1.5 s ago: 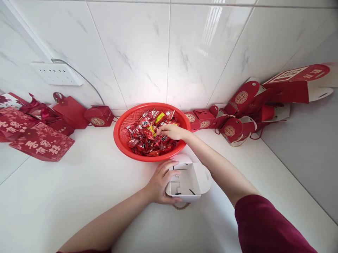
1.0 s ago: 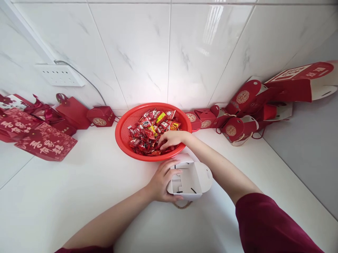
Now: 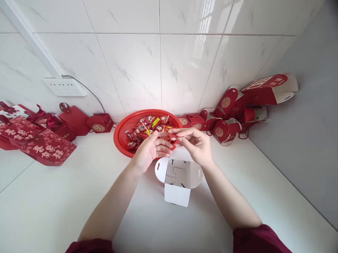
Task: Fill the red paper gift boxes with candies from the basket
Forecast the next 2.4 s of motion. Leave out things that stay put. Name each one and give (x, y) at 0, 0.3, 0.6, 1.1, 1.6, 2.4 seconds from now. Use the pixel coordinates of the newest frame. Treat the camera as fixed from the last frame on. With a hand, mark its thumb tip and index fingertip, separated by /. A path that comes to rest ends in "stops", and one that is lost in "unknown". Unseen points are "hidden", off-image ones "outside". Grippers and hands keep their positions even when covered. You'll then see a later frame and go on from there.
red candy packet with round gold emblem: (172, 136) (166, 155) (172, 157) (192, 148) (174, 178) (173, 181)
left hand: (158, 130)/(168, 135) (167, 144)/(169, 144) (172, 149)/(171, 147) (180, 186)/(183, 158) (174, 189)/(178, 160) (173, 187)/(176, 159)
right hand: (180, 139)/(177, 138) (180, 146)/(173, 145) (172, 156)/(169, 144) (194, 148)/(187, 145) (178, 177)/(176, 178) (174, 179)/(173, 181)

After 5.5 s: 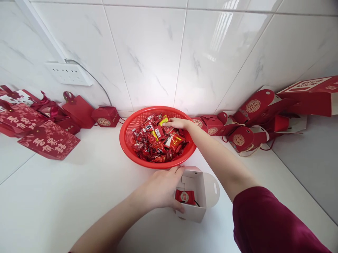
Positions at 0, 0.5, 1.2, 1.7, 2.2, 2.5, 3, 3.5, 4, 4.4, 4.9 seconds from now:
red gift box with white lining and rope handle: (191, 195) (191, 194) (191, 195) (191, 194) (191, 194) (191, 196) (196, 198) stops
red candy packet with white label: hidden hidden hidden hidden hidden (178, 133) (186, 143) (188, 152) (189, 153) (197, 171) (195, 185)
left hand: (191, 215)/(189, 173) (188, 212)/(190, 170) (186, 212)/(189, 170) (188, 211)/(190, 171) (188, 210)/(191, 171) (188, 213)/(191, 168) (183, 153)/(183, 152) (181, 150)/(185, 156) (180, 149)/(180, 159) (190, 164)/(178, 178) (193, 216)/(201, 173)
right hand: (162, 125)/(163, 124) (164, 127)/(155, 126) (171, 126)/(164, 126) (176, 126)/(171, 126) (175, 133)/(176, 131) (177, 130)/(177, 132) (195, 142)/(196, 143) (201, 146)/(198, 154) (202, 146)/(200, 152) (203, 169)/(196, 159) (202, 184)/(198, 188)

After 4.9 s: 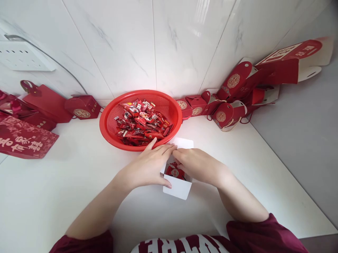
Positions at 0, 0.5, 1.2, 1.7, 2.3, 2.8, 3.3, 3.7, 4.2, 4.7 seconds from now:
orange-red candy with yellow lettering: hidden hidden hidden hidden hidden hidden (158, 123) (155, 113) (159, 121) (162, 148)
left hand: (174, 187)/(181, 150) (169, 186)/(174, 154) (169, 184)/(172, 154) (169, 183)/(171, 157) (169, 186)/(171, 156) (170, 185)/(171, 158) (170, 185)/(172, 157) (169, 186)/(171, 157) (174, 160)/(171, 151) (163, 135)/(167, 153)

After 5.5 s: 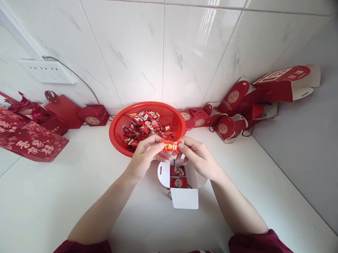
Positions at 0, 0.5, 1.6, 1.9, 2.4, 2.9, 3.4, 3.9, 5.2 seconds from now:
red gift box with white lining and rope handle: (183, 180) (183, 180) (183, 180) (183, 180) (183, 180) (188, 179) (192, 176) (189, 183) (186, 182)
orange-red candy with yellow lettering: (170, 146) (167, 153) (176, 146) (178, 150) (177, 175) (180, 175) (180, 175) hidden hidden
left hand: (166, 143)/(166, 147) (163, 139)/(163, 155) (170, 146)/(172, 157) (174, 155)/(172, 162) (167, 166)/(152, 177) (165, 166)/(160, 177) (172, 187)/(184, 157) (181, 173)/(190, 158) (176, 176)/(181, 168)
right hand: (178, 145)/(179, 154) (172, 160)/(172, 165) (183, 144)/(186, 154) (185, 145)/(185, 152) (186, 170)/(184, 176) (203, 154)/(197, 155) (211, 190)/(208, 159) (232, 200)/(213, 172) (198, 205)/(193, 175)

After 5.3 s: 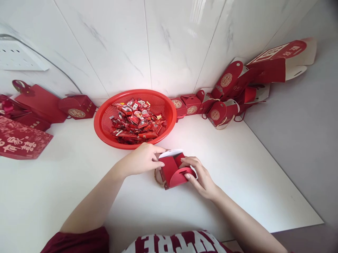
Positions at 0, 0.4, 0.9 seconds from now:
left hand: (166, 166)/(173, 160) (175, 189)/(178, 155) (183, 183)/(180, 148)
right hand: (186, 176)/(183, 161) (183, 170)/(180, 157) (181, 174)/(177, 160)

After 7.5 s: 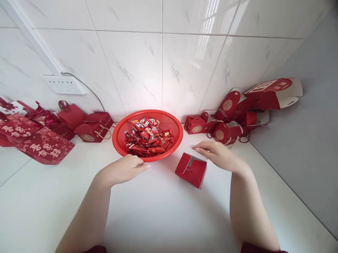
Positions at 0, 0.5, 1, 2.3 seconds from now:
small red gift box with gold emblem: (191, 170) (176, 178) (182, 182) (180, 177)
left hand: (150, 164)/(136, 172) (173, 170)/(165, 173) (171, 169)/(166, 172) (173, 170)/(166, 178)
right hand: (197, 148)/(194, 153) (184, 161)/(181, 159) (185, 163)/(185, 169) (192, 186)/(189, 190)

